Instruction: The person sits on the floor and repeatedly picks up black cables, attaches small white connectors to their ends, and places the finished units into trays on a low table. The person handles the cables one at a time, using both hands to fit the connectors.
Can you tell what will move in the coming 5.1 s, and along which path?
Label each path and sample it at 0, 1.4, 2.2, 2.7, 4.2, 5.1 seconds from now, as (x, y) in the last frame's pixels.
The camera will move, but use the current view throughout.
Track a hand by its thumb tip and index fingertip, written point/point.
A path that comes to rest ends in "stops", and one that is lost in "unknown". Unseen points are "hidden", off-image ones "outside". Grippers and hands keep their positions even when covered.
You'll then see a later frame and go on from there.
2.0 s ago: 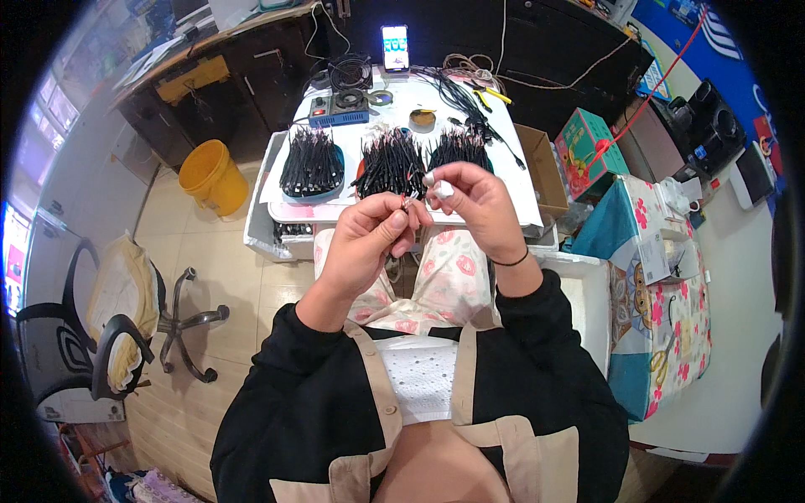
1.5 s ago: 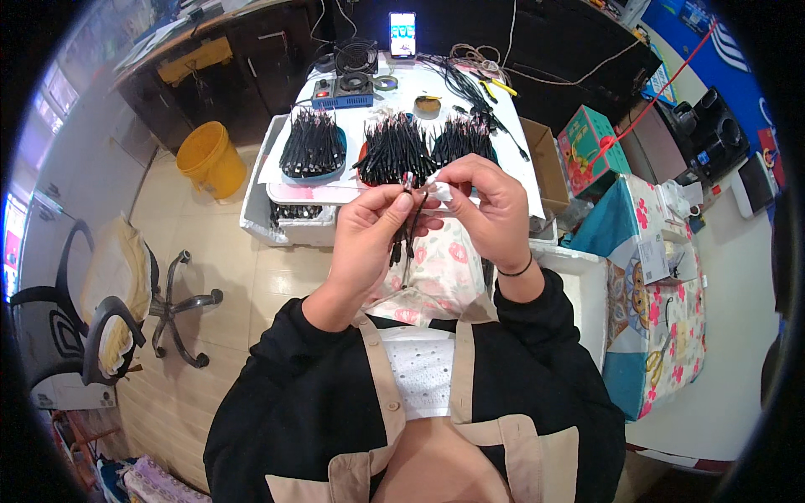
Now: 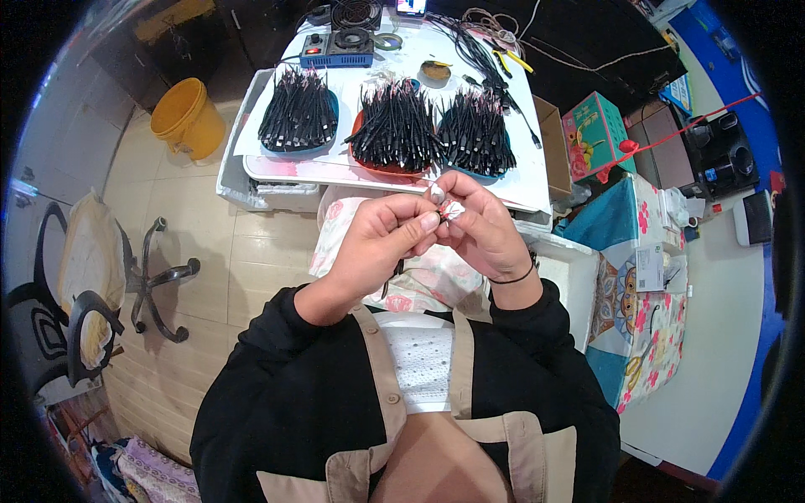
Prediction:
black cable bundle: (439, 219) (436, 247) (416, 238) (451, 240) (447, 270) (457, 277)
left hand: (431, 219)/(443, 227) (433, 247)/(439, 262) (434, 248)/(451, 232) (440, 248)/(448, 233) (436, 271)/(450, 267) (442, 274)/(453, 265)
right hand: (453, 211)/(438, 196) (473, 246)/(471, 219) (473, 239)/(467, 239) (472, 244)/(476, 227) (480, 260)/(475, 246) (470, 272)/(457, 268)

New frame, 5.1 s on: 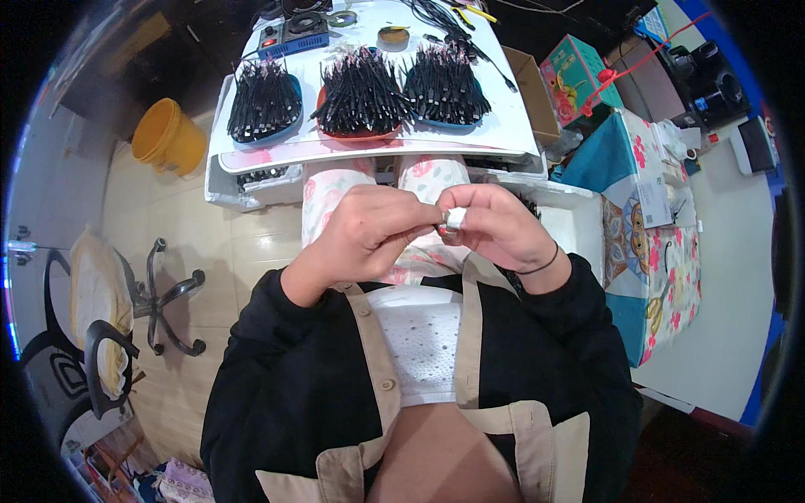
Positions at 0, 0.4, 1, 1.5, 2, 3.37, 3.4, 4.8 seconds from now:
black cable bundle: (440, 226) (435, 218) (427, 230) (439, 234) (435, 206) (351, 65) (351, 66) (262, 73)
left hand: (424, 226)/(434, 215) (428, 217)/(438, 212) (417, 228)/(432, 224) (427, 237)/(441, 227) (431, 206)/(443, 196) (384, 39)/(388, 39) (384, 39)/(388, 39) (283, 31)/(285, 30)
right hand: (452, 219)/(439, 217) (464, 216)/(464, 203) (458, 234)/(457, 216) (456, 235)/(449, 220) (452, 199)/(452, 195) (406, 222)/(398, 219) (406, 222)/(398, 219) (408, 213)/(398, 211)

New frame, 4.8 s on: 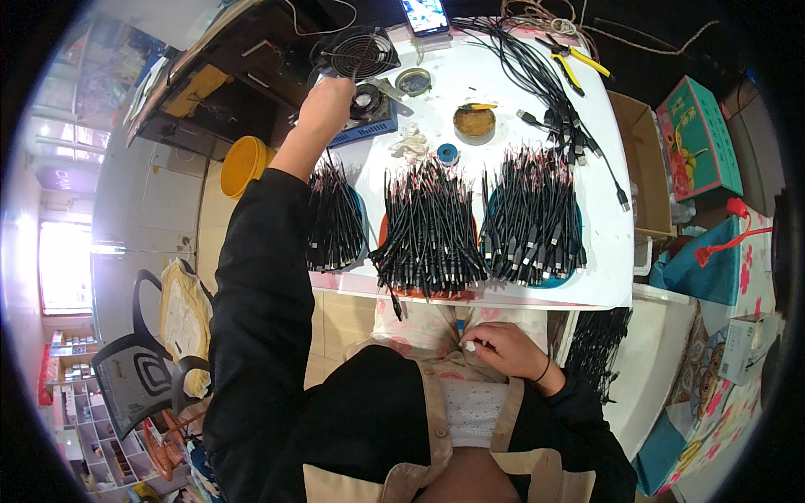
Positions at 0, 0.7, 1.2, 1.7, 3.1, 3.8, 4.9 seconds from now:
black cable bundle: (330, 153) (346, 243) (580, 384) (642, 342) hidden hidden hidden
left hand: (345, 99)/(348, 97) (339, 137)/(338, 128) (487, 451)/(516, 390) (482, 394)/(494, 394) (483, 323)/(483, 318) (302, 207)/(299, 208) (238, 197)/(238, 195)
right hand: (474, 347)/(467, 340) (472, 357)/(465, 348) (531, 420)/(537, 398) (626, 353)/(620, 358) outside (475, 296)/(475, 289) (471, 206)/(487, 206)

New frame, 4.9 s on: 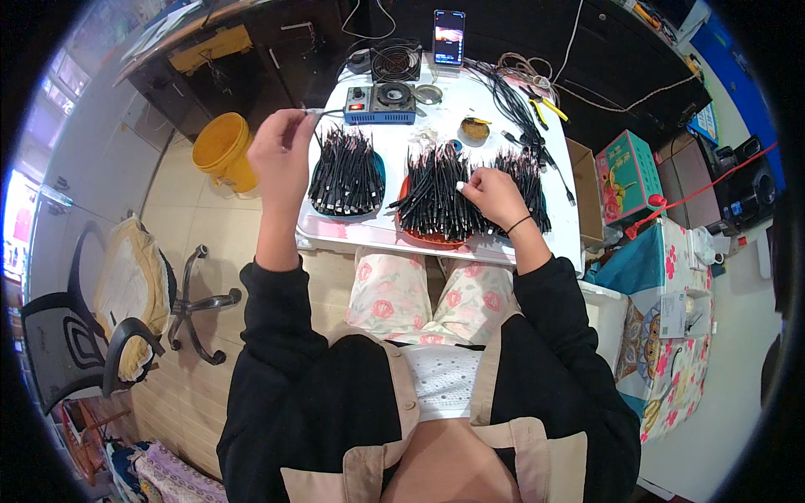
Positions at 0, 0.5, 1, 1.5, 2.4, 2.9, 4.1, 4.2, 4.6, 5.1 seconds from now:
black cable bundle: (321, 113) (381, 234) (397, 248) (413, 245) (458, 281) (448, 310) (473, 285) (474, 273) (462, 268) (457, 270)
left hand: (308, 116)/(304, 117) (379, 192)/(390, 195) (403, 206)/(411, 209) (405, 204)/(415, 206) (463, 265)/(467, 264) (450, 283)/(456, 288) (470, 289)/(477, 288) (470, 278)/(478, 277) (460, 272)/(467, 271) (457, 237)/(468, 233)
right hand: (466, 186)/(475, 189) (459, 185)/(473, 187) (462, 183)/(471, 189) (455, 217)/(458, 212) (478, 268)/(483, 260) (471, 276)/(468, 262) (557, 190)/(558, 188) (543, 183)/(544, 186) (520, 187)/(530, 195) (476, 268)/(486, 268)

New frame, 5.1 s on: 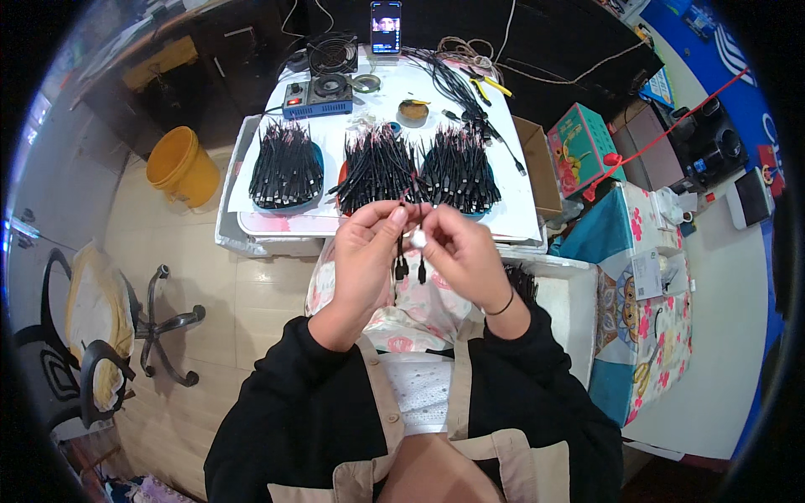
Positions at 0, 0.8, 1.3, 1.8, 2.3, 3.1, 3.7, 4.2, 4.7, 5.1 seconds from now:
black cable bundle: (400, 245) (432, 204) (396, 265) (421, 260) (402, 229) (401, 213) (376, 277) (395, 283) (387, 261) (415, 276)
long black cable: hidden hidden hidden hidden (501, 142) (498, 157) (401, 239) (425, 257) (409, 286) (423, 270)
left hand: (395, 211)/(407, 206) (434, 207)/(435, 198) (394, 243)/(406, 237) (420, 259)/(436, 253) (401, 226)/(409, 231) (394, 174)/(408, 181) (368, 267)/(382, 278) (383, 271)/(396, 286) (386, 254)/(404, 243) (409, 281)/(424, 282)
right hand: (421, 241)/(432, 241) (449, 202)/(448, 196) (419, 241)/(417, 232) (444, 250)/(431, 240) (497, 111)/(500, 113) (483, 145)/(490, 145) (437, 242)/(428, 223) (448, 260)/(447, 233) (460, 271)/(460, 266) (435, 275)/(438, 267)

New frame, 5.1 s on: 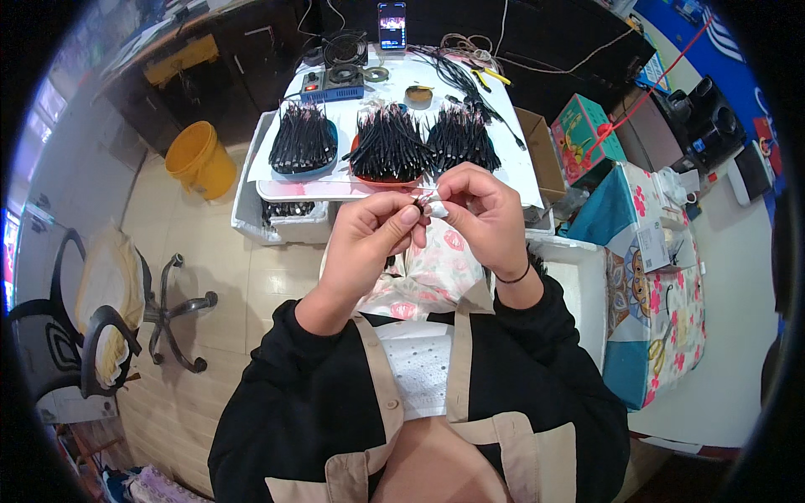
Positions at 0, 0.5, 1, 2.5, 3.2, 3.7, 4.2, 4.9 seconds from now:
black cable bundle: (418, 207) (431, 221) (434, 227) (431, 238) (413, 235) (405, 239) (428, 244) (411, 248)
left hand: (412, 210)/(426, 214) (426, 224)/(438, 229) (428, 224)/(443, 230) (427, 238)/(435, 247) (432, 236)/(435, 231) (433, 248)/(439, 233) (439, 249)/(440, 238) (440, 258)/(441, 244)
right hand: (436, 207)/(439, 199) (452, 210)/(434, 199) (445, 212)/(426, 196) (455, 236)/(452, 219) (465, 236)/(463, 222) (462, 234)/(456, 239) (465, 243)/(465, 228) (461, 254)/(455, 251)

